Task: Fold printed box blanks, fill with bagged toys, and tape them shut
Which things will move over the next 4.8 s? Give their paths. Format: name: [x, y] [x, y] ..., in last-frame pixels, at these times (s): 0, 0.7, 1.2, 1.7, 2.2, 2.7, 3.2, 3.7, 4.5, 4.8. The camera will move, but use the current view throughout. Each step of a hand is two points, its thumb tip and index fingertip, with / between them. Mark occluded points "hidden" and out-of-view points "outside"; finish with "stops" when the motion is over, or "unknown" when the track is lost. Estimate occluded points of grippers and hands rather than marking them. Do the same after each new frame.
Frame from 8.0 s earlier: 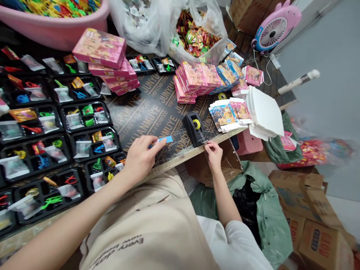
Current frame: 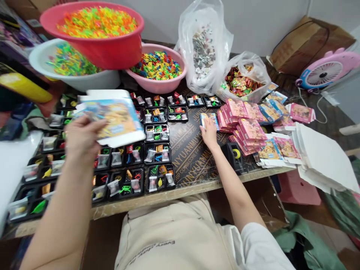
blue printed toy box: [111, 118] [198, 162] [203, 167] [204, 167] [208, 169] [208, 170] [211, 169] [212, 170] [208, 160] [194, 151]
left hand: [115, 119]/[107, 118] [202, 180]/[208, 158] [196, 159]/[199, 160] [200, 166]/[203, 166] [201, 173]/[204, 171] [200, 177]/[205, 178] [202, 173]/[218, 171] [205, 173]/[217, 168] [198, 161]/[209, 163] [198, 155]/[200, 151]
right hand: [202, 127]/[202, 119] [207, 165]/[214, 144] [212, 165]/[208, 161] [221, 164]/[217, 165] [218, 173]/[214, 169] [243, 169]/[242, 170] [247, 176]/[246, 178] [225, 183]/[218, 177] [218, 128]/[218, 121] [214, 109]/[210, 97]

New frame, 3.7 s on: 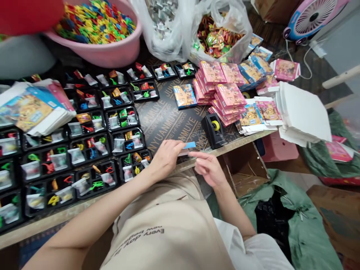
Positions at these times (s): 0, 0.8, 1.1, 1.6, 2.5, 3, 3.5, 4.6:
blue printed toy box: [186, 147] [179, 136] [167, 130] [161, 133] [168, 124] [167, 144] [166, 144] [176, 143]
black tray of toys: [185, 70] [185, 70] [182, 68] [186, 71] [186, 116] [189, 138] [185, 134] hidden
left hand: [178, 151]/[189, 145] [168, 140]/[180, 140] [171, 134]/[174, 130] [176, 142]/[179, 115] [177, 137]/[163, 105] [176, 155]/[178, 128] [176, 152]/[174, 126] [185, 152]/[184, 123]
right hand: [198, 158]/[192, 153] [187, 98]/[186, 90] [188, 79]/[180, 63] [190, 79]/[183, 63] [190, 129]/[177, 99] [186, 153]/[178, 121] [184, 135]/[184, 125] [195, 133]/[183, 136]

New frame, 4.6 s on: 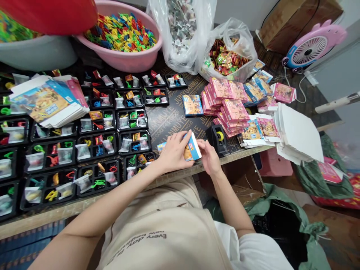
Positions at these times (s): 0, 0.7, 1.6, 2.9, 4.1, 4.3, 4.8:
blue printed toy box: [183, 149] [179, 155] [178, 158] [189, 159] [191, 150] stops
left hand: [190, 159]/[192, 131] [170, 144]/[172, 145] [174, 154]/[174, 153] [183, 162]/[191, 159] [188, 152]/[198, 149] [190, 152]/[197, 148] [188, 152]/[194, 149]
right hand: [204, 141]/[190, 143] [183, 140]/[185, 137] [185, 149]/[184, 147] [191, 165]/[190, 162] [226, 157]/[226, 159] [228, 156]/[227, 158] [210, 160]/[204, 155]

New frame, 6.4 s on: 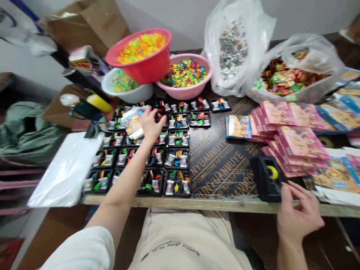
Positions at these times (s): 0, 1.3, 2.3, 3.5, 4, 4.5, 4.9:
blue printed toy box: [134, 120] [209, 187] [217, 184] [219, 189] [227, 186] [233, 188] [233, 186]
left hand: [165, 118]/[158, 111] [210, 198]/[223, 172] [208, 174]/[215, 173] [210, 190]/[212, 188] [217, 183]/[226, 180] [218, 183]/[231, 183] [218, 181]/[230, 181]
right hand: [283, 185]/[282, 183] [214, 178]/[228, 180] [222, 185]/[225, 179] [230, 191]/[228, 189] [283, 199]/[283, 191] [287, 198]/[286, 200] [285, 204]/[286, 209]

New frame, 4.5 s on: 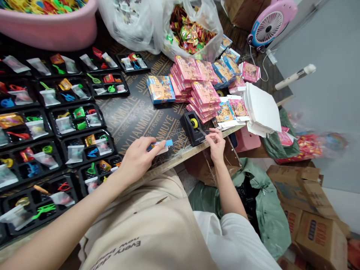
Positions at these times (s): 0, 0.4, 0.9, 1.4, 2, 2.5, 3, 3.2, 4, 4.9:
blue printed toy box: [161, 146] [160, 145] [161, 145] [161, 142] [155, 128] [144, 134] [139, 129] [147, 134] [134, 142] [134, 140]
black tray of toys: [133, 62] [133, 62] [133, 62] [133, 62] [130, 63] [137, 57] [164, 113] [166, 127] [155, 131] [151, 126]
left hand: [152, 150]/[165, 144] [151, 148]/[164, 143] [153, 149]/[161, 144] [160, 144]/[163, 143] [169, 144]/[160, 121] [152, 145]/[159, 115] [144, 143]/[131, 107] [152, 147]/[144, 114] [147, 153]/[137, 120] [148, 149]/[131, 118]
right hand: [206, 137]/[206, 140] [206, 142]/[207, 145] [167, 152]/[159, 150] [173, 134]/[174, 143] [140, 76]/[124, 49] [144, 73]/[124, 43] [168, 124]/[150, 96] [173, 137]/[155, 112] [176, 112]/[177, 105] [155, 126]/[159, 117]

